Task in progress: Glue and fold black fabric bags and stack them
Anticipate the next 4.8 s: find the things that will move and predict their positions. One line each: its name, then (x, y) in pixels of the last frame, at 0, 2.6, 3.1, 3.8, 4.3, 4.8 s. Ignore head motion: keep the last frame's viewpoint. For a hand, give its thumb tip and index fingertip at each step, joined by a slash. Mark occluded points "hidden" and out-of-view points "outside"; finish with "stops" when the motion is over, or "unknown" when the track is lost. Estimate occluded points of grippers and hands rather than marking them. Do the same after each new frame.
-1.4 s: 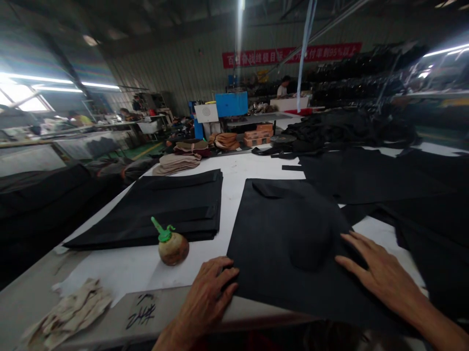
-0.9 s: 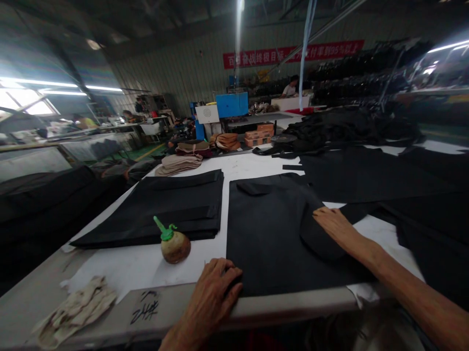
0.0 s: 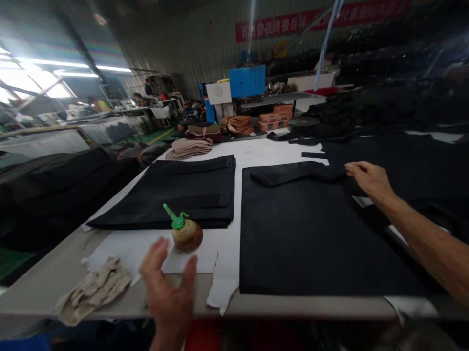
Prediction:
glue bottle with green nozzle: (187, 234) hidden hidden (371, 326) (353, 324) hidden
left hand: (195, 256)/(169, 243) (259, 267)/(263, 260) (260, 267)/(263, 260) (259, 266)/(263, 260) (258, 265)/(263, 259) (253, 252)/(260, 250)

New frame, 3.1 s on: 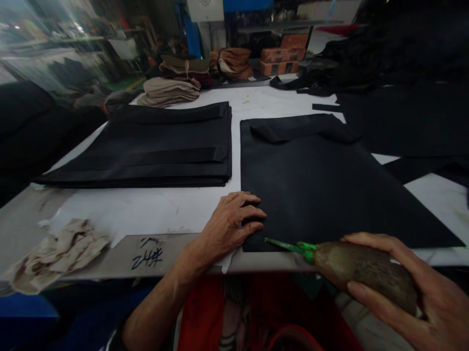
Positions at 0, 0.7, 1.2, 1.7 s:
glue bottle with green nozzle: hidden (390, 277) (365, 273) hidden
left hand: (262, 225)/(266, 217) (261, 223)/(266, 217) (261, 223)/(266, 216) (255, 210)/(263, 207)

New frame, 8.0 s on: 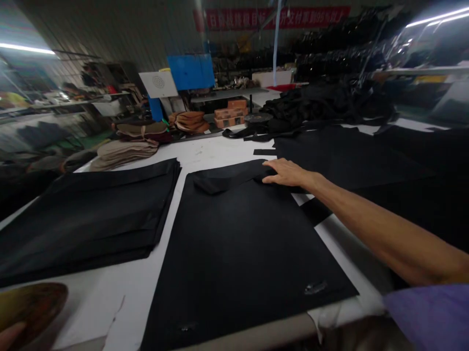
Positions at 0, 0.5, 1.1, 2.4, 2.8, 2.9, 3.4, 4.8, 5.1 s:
black fabric bag panel with strap: (238, 249) (231, 247) (228, 240) (230, 245) (230, 241) (231, 240) (231, 241) (249, 239) (248, 240)
right hand: (265, 180)/(264, 168) (288, 208)/(290, 208) (312, 269)/(311, 272) (343, 265)/(331, 260) (322, 279)/(325, 257) stops

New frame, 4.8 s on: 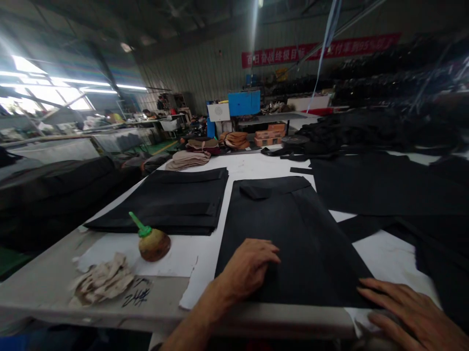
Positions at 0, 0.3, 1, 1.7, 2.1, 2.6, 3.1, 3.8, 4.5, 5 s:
black fabric bag panel with strap: (287, 239) (279, 239) (282, 239) (275, 235) (272, 238) (273, 237) (272, 237) (273, 235) (276, 235) (277, 235)
left hand: (265, 263)/(279, 266) (208, 257)/(221, 255) (208, 260)/(218, 256) (209, 261)/(220, 259) (210, 273)/(232, 268) (212, 278)/(235, 270) (213, 284)/(233, 283) (215, 285)/(234, 286) (212, 278)/(227, 281) (215, 295)/(228, 288)

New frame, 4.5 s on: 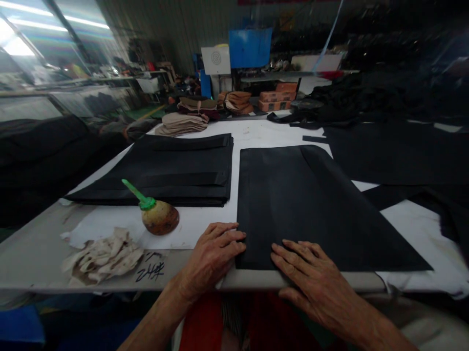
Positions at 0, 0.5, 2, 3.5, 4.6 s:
black fabric bag panel with strap: (304, 205) (306, 205) (305, 207) (306, 207) (314, 211)
left hand: (235, 250)/(251, 252) (239, 266)/(253, 258) (235, 262)/(247, 256) (249, 281)/(260, 260) (288, 340)/(281, 259)
right hand: (282, 287)/(270, 258) (290, 290)/(278, 256) (286, 261)/(270, 259) (317, 271)/(292, 260) (295, 267)/(273, 264)

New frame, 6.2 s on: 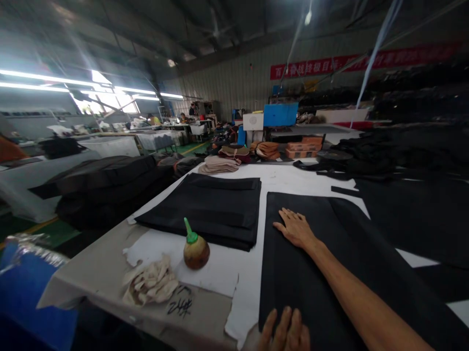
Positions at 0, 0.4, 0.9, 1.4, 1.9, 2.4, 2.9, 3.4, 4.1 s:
left hand: (304, 341)/(309, 329) outside (276, 304)/(285, 290) (278, 305)/(282, 289) (279, 305)/(283, 289) (279, 308)/(282, 283) (279, 307)/(282, 284) (288, 341)/(294, 323) (281, 332)/(292, 318)
right hand: (275, 224)/(280, 212) (276, 223)/(281, 213) (277, 223)/(281, 212) (288, 217)/(293, 205) (300, 327)/(301, 282) (303, 323)/(302, 279) (304, 323)/(302, 280) (300, 325)/(300, 280) outside/(285, 300)

